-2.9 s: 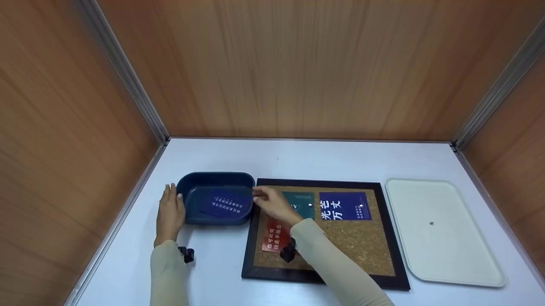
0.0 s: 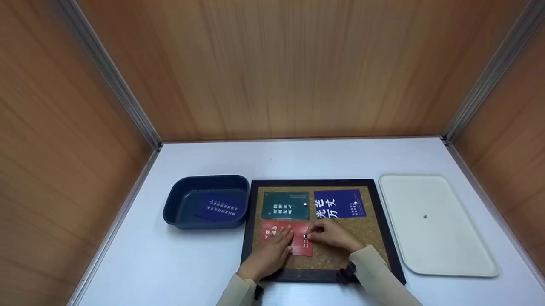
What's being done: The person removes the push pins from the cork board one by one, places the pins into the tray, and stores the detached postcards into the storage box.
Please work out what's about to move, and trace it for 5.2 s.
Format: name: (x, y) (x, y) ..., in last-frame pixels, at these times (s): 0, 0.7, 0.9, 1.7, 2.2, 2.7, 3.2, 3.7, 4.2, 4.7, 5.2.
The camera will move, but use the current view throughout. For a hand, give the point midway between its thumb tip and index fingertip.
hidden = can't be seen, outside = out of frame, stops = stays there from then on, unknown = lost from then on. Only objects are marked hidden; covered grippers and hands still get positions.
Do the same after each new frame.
small metal push pin: (305, 237) (305, 237) (305, 237) (306, 237) (305, 237) (305, 237) (305, 237) (307, 235) (318, 226) (332, 220) (354, 213)
right hand: (302, 237) (302, 238) (302, 237) (302, 238) (302, 238) (303, 238) (302, 236) (304, 236) (315, 227) (330, 221) (352, 215)

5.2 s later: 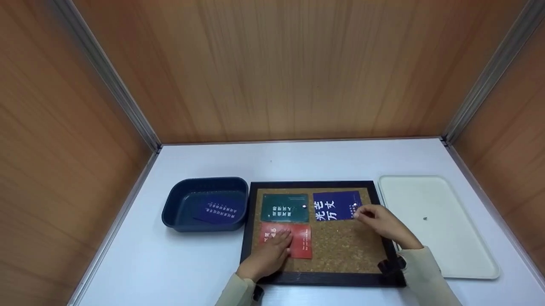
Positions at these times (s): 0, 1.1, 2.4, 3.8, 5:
small metal push pin: (353, 215) (397, 213) (416, 215) (420, 217) (419, 219)
right hand: (352, 217) (394, 213) (415, 219) stops

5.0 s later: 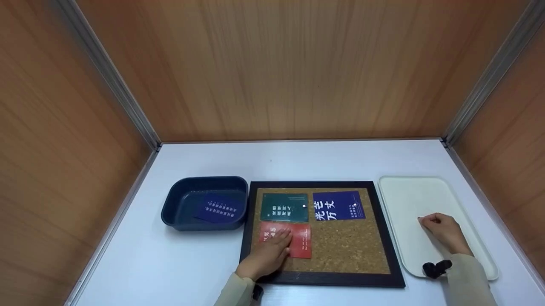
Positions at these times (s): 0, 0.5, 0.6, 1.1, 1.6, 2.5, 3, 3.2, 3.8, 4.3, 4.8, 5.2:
right hand: (418, 222) (418, 222) (418, 221) (417, 215) (408, 209) (379, 203) (360, 206) (352, 208) (334, 217) (322, 223) (318, 225) (315, 226)

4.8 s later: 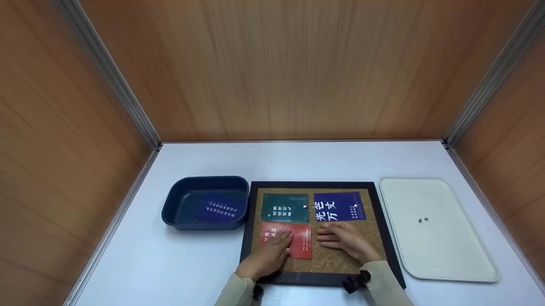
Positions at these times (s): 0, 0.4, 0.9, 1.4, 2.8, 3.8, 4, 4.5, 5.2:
right hand: (319, 225) (315, 226) (312, 227) (312, 228) (306, 229) (303, 234) stops

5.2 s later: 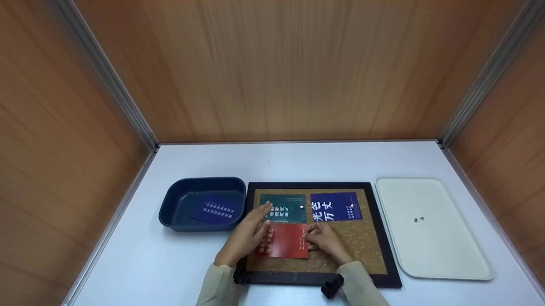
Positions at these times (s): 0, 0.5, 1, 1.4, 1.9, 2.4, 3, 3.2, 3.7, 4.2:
left hand: (268, 213) (230, 195) (194, 194) (180, 196) (167, 201) (158, 203) (155, 208) stops

